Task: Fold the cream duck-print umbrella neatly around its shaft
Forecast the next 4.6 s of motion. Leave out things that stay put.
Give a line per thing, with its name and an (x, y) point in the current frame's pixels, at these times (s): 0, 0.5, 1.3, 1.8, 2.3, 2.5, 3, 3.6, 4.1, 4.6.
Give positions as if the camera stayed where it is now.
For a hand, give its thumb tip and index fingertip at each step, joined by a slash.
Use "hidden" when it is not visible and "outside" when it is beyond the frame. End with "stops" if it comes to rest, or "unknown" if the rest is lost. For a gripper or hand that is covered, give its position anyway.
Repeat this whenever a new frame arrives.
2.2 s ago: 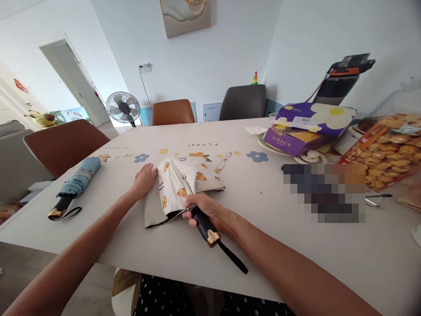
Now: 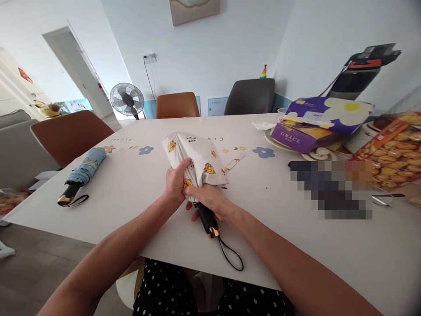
cream duck-print umbrella: (194, 180) (194, 182) (199, 186) (199, 175) (209, 168) (209, 168) (209, 169) (209, 171) (207, 173) (202, 174)
left hand: (190, 159)/(191, 160) (184, 155)/(192, 158) (221, 168)/(226, 175) (162, 152)/(171, 149) (167, 170)/(170, 165) (163, 168)/(166, 164) (195, 173)/(199, 169) (188, 177)/(193, 179) (206, 157)/(200, 143) (192, 148)/(186, 140)
right hand: (184, 191)/(184, 191) (180, 191)/(182, 194) (182, 192)/(186, 194) (190, 185)/(193, 184) (213, 158)/(208, 170) (207, 167)/(209, 172) (204, 166)/(204, 173) (199, 171)/(204, 175) (194, 183)/(199, 183) (193, 188)/(197, 187)

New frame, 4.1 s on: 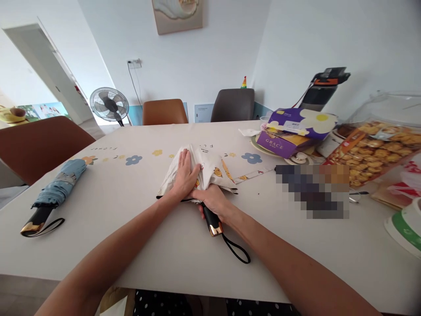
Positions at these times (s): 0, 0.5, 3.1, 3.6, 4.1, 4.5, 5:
cream duck-print umbrella: (201, 183) (196, 185) (185, 192) (196, 190) (200, 191) (202, 188) (197, 184)
left hand: (199, 166)/(192, 152) (184, 157)/(177, 150) unknown
right hand: (188, 195)/(193, 194) (188, 200)/(192, 199) (177, 205)/(181, 202) (183, 201)/(189, 200) (184, 200)/(193, 199) (186, 197)/(193, 197) (189, 186)/(194, 192)

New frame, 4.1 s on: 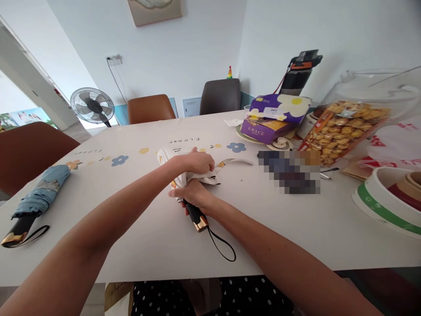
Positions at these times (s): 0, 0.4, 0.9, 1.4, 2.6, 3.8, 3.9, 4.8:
left hand: (205, 169)/(213, 173) (204, 148)/(209, 150) (134, 167)/(141, 163) (126, 179)/(128, 179) (180, 191)/(182, 178) (172, 189)/(173, 192) (172, 188)/(173, 190) unknown
right hand: (169, 193)/(178, 191) (170, 190)/(179, 190) (171, 179)/(178, 184) (178, 170)/(182, 182) (181, 166)/(179, 181) (172, 179)/(178, 182) (172, 184)/(178, 183) (168, 188)/(170, 184)

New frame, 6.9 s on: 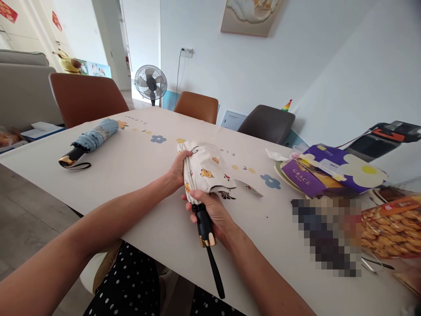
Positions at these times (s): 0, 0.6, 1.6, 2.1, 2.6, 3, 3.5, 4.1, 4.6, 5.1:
cream duck-print umbrella: (201, 184) (207, 191) (200, 185) (201, 186) (210, 180) (205, 184) (216, 180) (211, 172) (209, 185) (208, 188)
left hand: (195, 152)/(200, 157) (228, 171)/(237, 170) (149, 188)/(156, 191) (154, 185)/(159, 184) (138, 172)/(139, 170) (199, 166)/(197, 154) (217, 158)/(214, 162) (213, 155)/(215, 155) (196, 155)/(187, 149) (229, 173)/(238, 172)
right hand: (191, 190)/(189, 188) (195, 193)/(195, 194) (199, 186)/(200, 190) (196, 190)/(200, 194) (206, 185)/(210, 190) (195, 193)/(198, 190) (205, 187)/(205, 188) (199, 184)/(202, 178) (197, 189)/(198, 195) (196, 189)/(197, 194)

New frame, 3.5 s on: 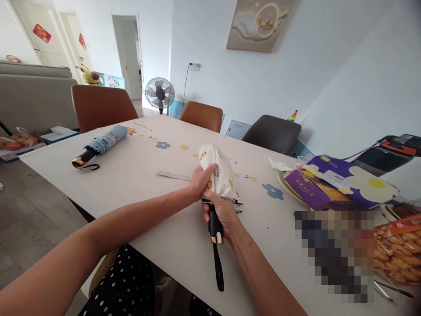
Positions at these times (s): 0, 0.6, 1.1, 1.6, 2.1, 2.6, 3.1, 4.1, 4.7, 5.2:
cream duck-print umbrella: (215, 186) (210, 178) (208, 191) (208, 193) (209, 193) (225, 187) (220, 185) (217, 180) (210, 180) (206, 182)
left hand: (216, 164)/(214, 168) (212, 161)/(215, 162) (197, 161)/(190, 155) (229, 180)/(237, 179) (239, 181)/(242, 186) (201, 157)/(206, 157) (184, 164)/(189, 164) (198, 156)/(197, 162) (189, 150)/(190, 156) (188, 150)/(185, 152)
right hand: (203, 192)/(203, 193) (198, 189)/(201, 183) (196, 194)/(197, 200) (195, 194)/(195, 198) (196, 193)/(196, 199) (214, 186)/(215, 190) (222, 179)/(215, 188) (211, 188)/(214, 193) (206, 190)/(209, 196) (204, 191)/(207, 198)

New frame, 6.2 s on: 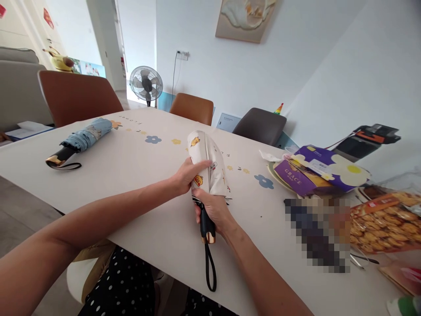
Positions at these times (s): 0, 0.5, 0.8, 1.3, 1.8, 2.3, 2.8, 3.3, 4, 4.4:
cream duck-print umbrella: (206, 178) (200, 179) (199, 184) (196, 188) (212, 184) (211, 185) (210, 188) (210, 187) (211, 182) (211, 179)
left hand: (213, 161)/(212, 161) (205, 162)/(203, 162) unknown
right hand: (193, 190)/(196, 195) (190, 185)/(191, 183) (188, 188)/(188, 192) (184, 191)/(186, 198) (198, 185)/(200, 193) (197, 188)/(198, 197) (198, 188)/(200, 195) (198, 189)/(200, 193) (197, 188)/(200, 194) (196, 190)/(200, 197)

